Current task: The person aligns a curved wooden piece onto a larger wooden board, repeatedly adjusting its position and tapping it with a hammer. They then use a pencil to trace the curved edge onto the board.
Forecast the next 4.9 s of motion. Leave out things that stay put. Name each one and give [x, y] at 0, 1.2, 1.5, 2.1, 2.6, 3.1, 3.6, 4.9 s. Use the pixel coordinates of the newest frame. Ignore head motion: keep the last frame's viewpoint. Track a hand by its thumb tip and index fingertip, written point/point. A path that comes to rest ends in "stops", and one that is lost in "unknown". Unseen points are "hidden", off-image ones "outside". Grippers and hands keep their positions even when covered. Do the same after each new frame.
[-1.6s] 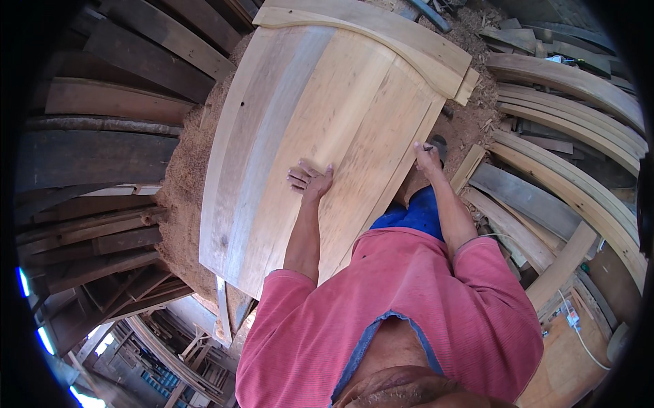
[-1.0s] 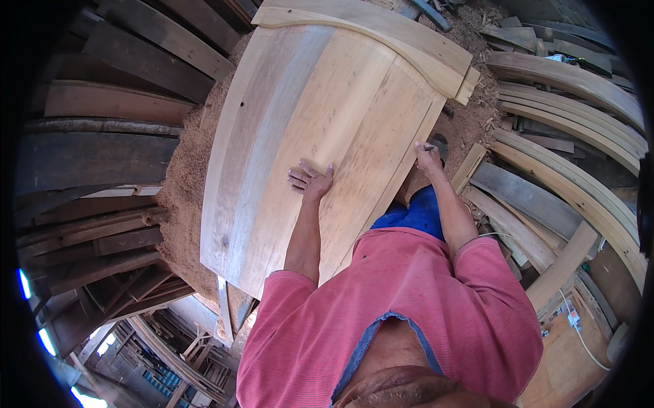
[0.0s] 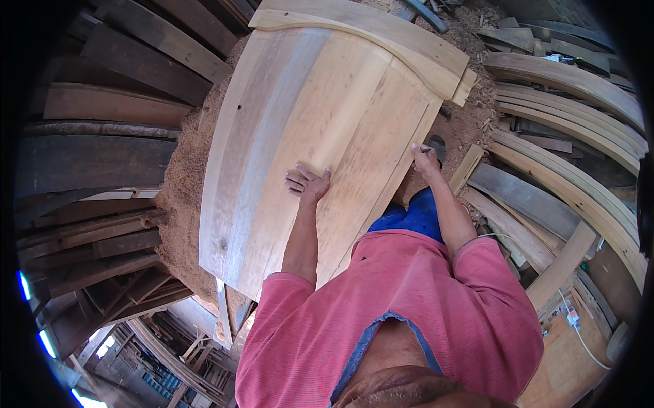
black pencil: [425, 151] [426, 151] [426, 152] [425, 148] [423, 160] [441, 172] [466, 144] [456, 83]
right hand: [412, 144]/[411, 151] [413, 144]/[412, 151] [412, 145]/[411, 151] [412, 145]/[412, 152] [415, 154]/[415, 162] [438, 172]/[443, 169] [459, 144]/[458, 149] [449, 80]/[448, 78]

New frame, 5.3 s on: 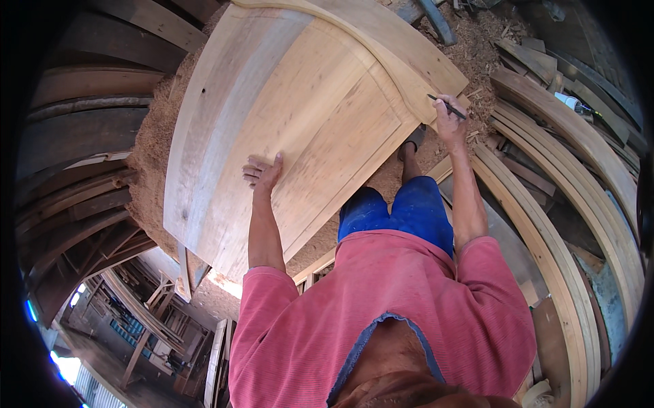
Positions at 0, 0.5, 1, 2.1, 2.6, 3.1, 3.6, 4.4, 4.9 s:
black pencil: [447, 106] [456, 102] [446, 106] [413, 109] [402, 110] [434, 107] [476, 105] [416, 63] [414, 64]
right hand: [442, 101]/[440, 98] [449, 96]/[448, 92] [440, 99]/[440, 96] [401, 107]/[402, 105] [393, 108]/[393, 104] [423, 100]/[422, 101] [469, 99]/[463, 111] [408, 69]/[422, 68] [406, 70]/[418, 72]

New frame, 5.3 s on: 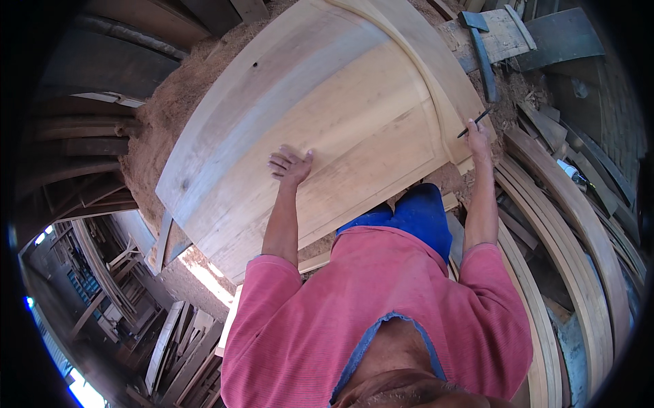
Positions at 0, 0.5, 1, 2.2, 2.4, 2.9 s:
black pencil: [474, 122] [507, 155] [503, 135] hidden hidden hidden
dark metal hammer: [481, 53] [481, 53] [481, 53] [486, 94] [498, 100] [495, 114]
right hand: [470, 120]/[467, 127] [499, 155]/[502, 167] [500, 140]/[504, 148] [503, 114]/[503, 103] [510, 118]/[512, 107] [511, 129]/[512, 118]

